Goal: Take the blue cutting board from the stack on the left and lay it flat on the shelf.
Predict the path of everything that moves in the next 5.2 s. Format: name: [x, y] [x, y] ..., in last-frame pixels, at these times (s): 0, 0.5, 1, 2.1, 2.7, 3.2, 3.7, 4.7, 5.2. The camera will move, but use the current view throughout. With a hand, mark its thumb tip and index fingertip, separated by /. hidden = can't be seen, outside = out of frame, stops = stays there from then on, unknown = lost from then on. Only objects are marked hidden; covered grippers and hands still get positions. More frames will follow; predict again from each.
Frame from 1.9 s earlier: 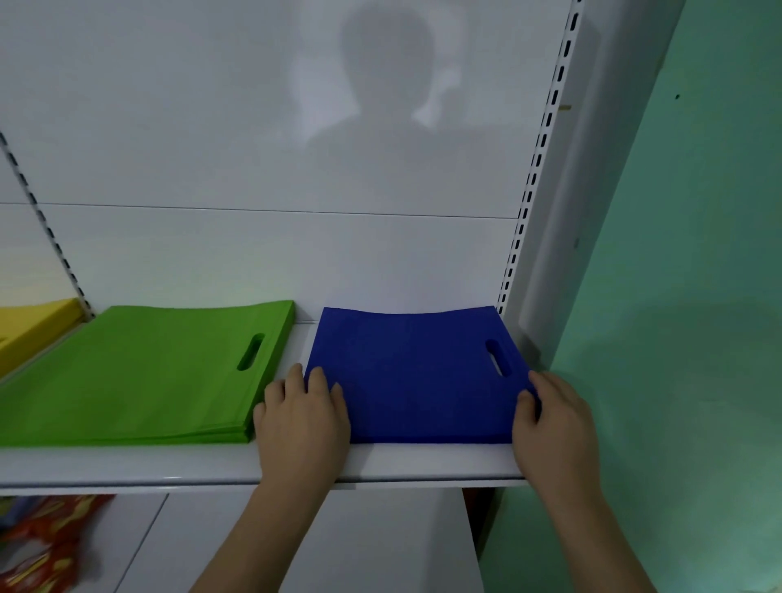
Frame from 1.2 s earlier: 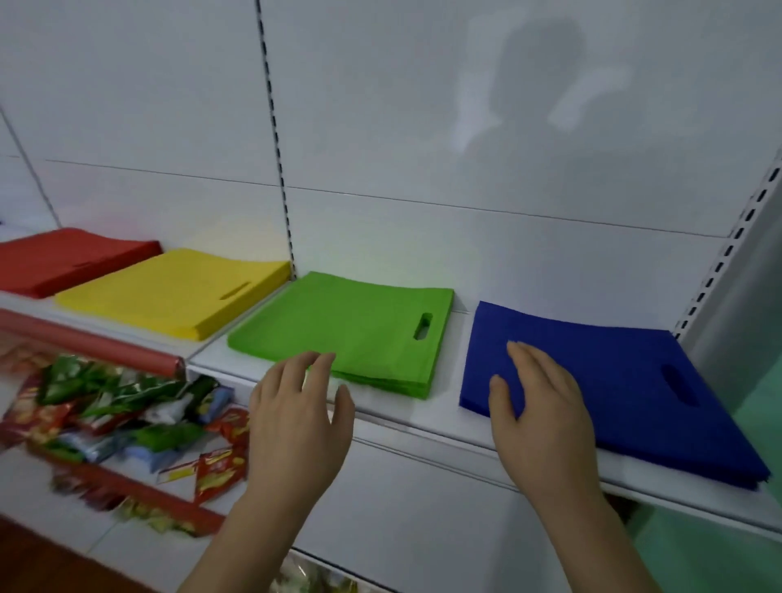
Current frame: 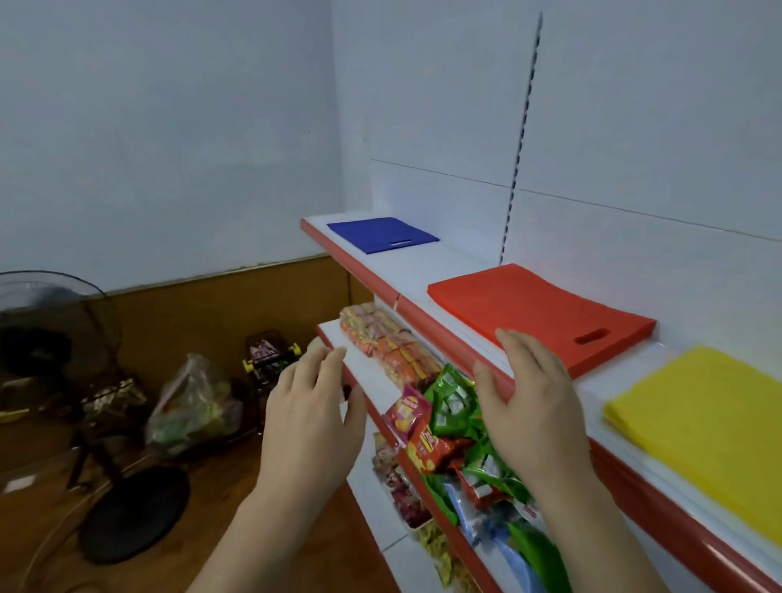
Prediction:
flat blue bag with cut-out handle: [382, 234] [382, 234] [382, 234] [378, 239] [377, 216] [384, 206] [400, 215] outside hidden
left hand: [359, 387]/[341, 347] [277, 286]/[270, 264] [306, 243]/[304, 226] [347, 219]/[341, 223] [338, 205]/[344, 185] [335, 206]/[342, 195] [348, 209]/[356, 197] [452, 397]/[488, 394] outside
right hand: [480, 367]/[497, 333] [344, 272]/[362, 254] [354, 239]/[369, 228] [378, 243]/[381, 247] [371, 215]/[381, 203] [363, 216]/[375, 206] [360, 233]/[372, 219] outside unknown

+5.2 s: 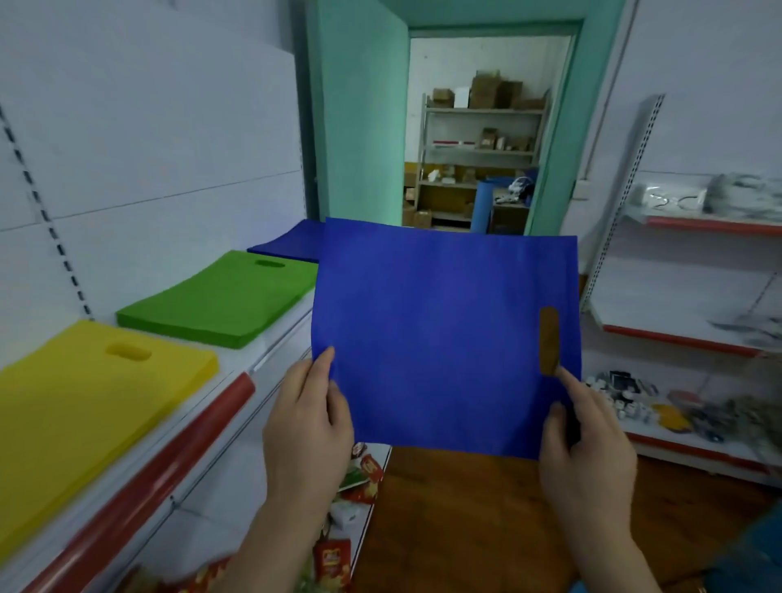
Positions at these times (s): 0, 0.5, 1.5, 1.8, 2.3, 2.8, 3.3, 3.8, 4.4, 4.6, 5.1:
flat blue bag with cut-out handle: [446, 340] [454, 267] [338, 228] [319, 243] [317, 252] [318, 251] [308, 246] stops
left hand: [331, 387]/[329, 352] [387, 292]/[384, 272] [321, 245]/[307, 234] [314, 263]/[301, 255] [314, 263]/[313, 268] [318, 257]/[317, 266] [332, 257]/[316, 254] [366, 313]/[352, 318] [373, 523]/outside outside unknown
right hand: [553, 405]/[561, 366] [516, 293]/[519, 273] [384, 220]/[377, 213] [360, 226]/[353, 220] [354, 231]/[348, 227] [356, 228]/[348, 226] [348, 221]/[335, 209] [341, 264]/[321, 251] [298, 407]/[245, 398] [188, 552]/[93, 555] unknown

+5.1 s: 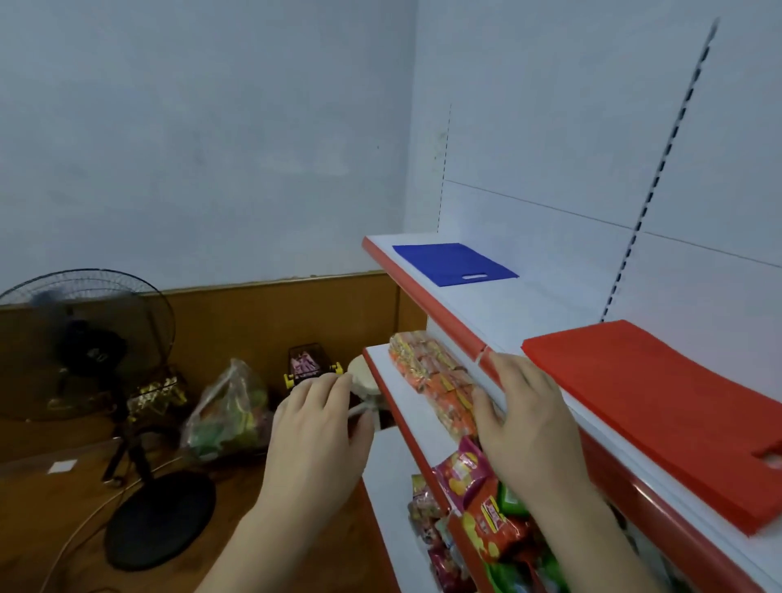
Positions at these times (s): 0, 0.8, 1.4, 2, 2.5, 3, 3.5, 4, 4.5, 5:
flat blue bag with cut-out handle: [455, 263] [455, 263] [444, 265] [447, 265] [459, 227] [460, 228] [480, 250] [556, 408] hidden hidden
left hand: [372, 405]/[351, 365] [376, 257]/[376, 244] [404, 248]/[401, 245] [410, 242]/[408, 240] [407, 228]/[415, 215] [409, 231]/[417, 214] [427, 244]/[444, 228] [483, 342]/[512, 316] outside unknown
right hand: [476, 387]/[487, 354] [428, 264]/[445, 254] [444, 266]/[456, 275] [458, 270]/[456, 275] [450, 246]/[462, 236] [443, 252]/[461, 239] [432, 284]/[461, 275] [424, 529]/[471, 536] unknown

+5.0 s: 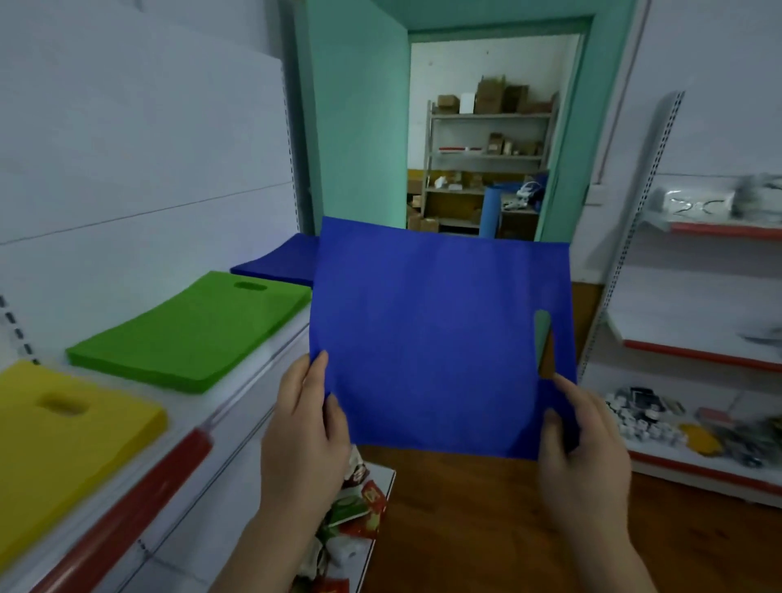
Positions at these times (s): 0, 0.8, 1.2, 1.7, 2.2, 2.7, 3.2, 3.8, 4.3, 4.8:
flat blue bag with cut-out handle: [441, 342] [406, 240] [347, 235] [316, 255] [315, 262] [326, 251] stops
left hand: [331, 391]/[322, 346] [361, 271]/[351, 252] [320, 264]/[310, 247] [303, 281]/[287, 273] [304, 281]/[298, 290] [345, 265]/[301, 266] [337, 274]/[306, 270] [328, 279]/[306, 274] [334, 269]/[300, 272] [323, 270]/[290, 270]
right hand: [547, 410]/[555, 373] [464, 257]/[461, 242] [396, 234]/[388, 226] [353, 240]/[345, 235] [349, 244]/[341, 242] [364, 250]/[339, 233] [363, 250]/[342, 241] [356, 235]/[331, 237] [334, 263]/[311, 259] [335, 262]/[311, 257]

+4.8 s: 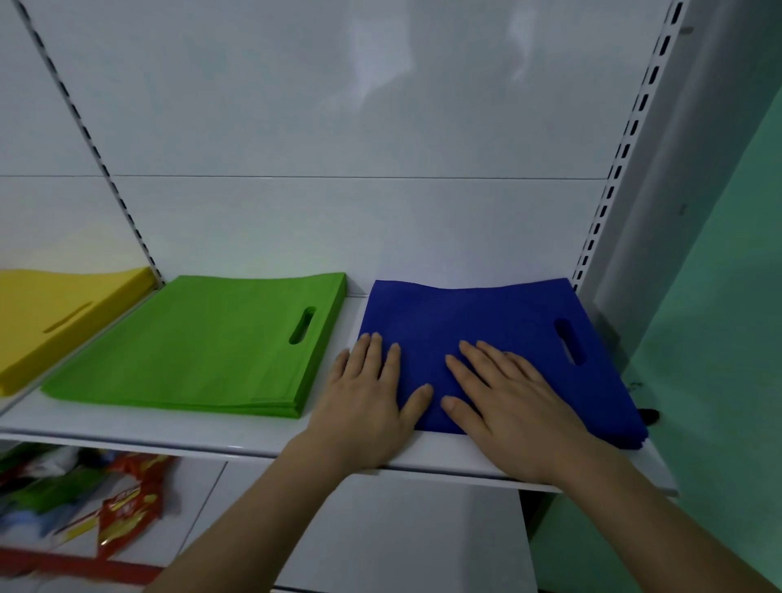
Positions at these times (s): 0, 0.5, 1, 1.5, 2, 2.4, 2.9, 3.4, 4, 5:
left hand: [428, 387]/[396, 340] [446, 327]/[426, 295] [429, 307]/[401, 276] [427, 311]/[401, 285] [430, 311]/[403, 286] [431, 312]/[402, 287] [427, 310]/[393, 289] [462, 380]/[448, 338] [444, 354]/[415, 309] [114, 405]/[151, 340]
right hand: [450, 395]/[449, 347] [449, 392]/[449, 346] [448, 395]/[448, 348] [457, 368]/[459, 329] [510, 322]/[522, 294] [464, 370]/[470, 321] [520, 383]/[513, 339] [520, 385]/[514, 339] [549, 352]/[537, 310] [235, 422]/[261, 349]

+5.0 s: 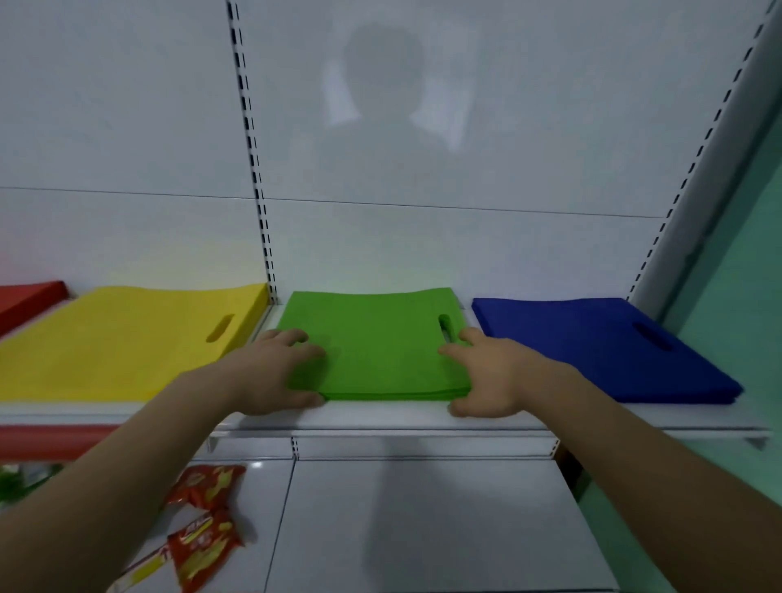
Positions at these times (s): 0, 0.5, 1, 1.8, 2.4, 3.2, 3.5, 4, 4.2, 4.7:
left hand: [326, 399]/[327, 344] [320, 399]/[327, 349] [319, 395]/[327, 347] [334, 366]/[306, 335] [337, 315]/[314, 295] [338, 317]/[318, 295] [338, 316]/[318, 295] [338, 313]/[315, 292] [386, 332]/[380, 307] [343, 353]/[331, 322]
right hand: [449, 403]/[440, 346] [453, 400]/[433, 345] [378, 368]/[379, 322] [369, 372]/[370, 336] [369, 371]/[370, 334] [398, 316]/[412, 297] [387, 313]/[407, 285] [407, 364]/[405, 331] stops

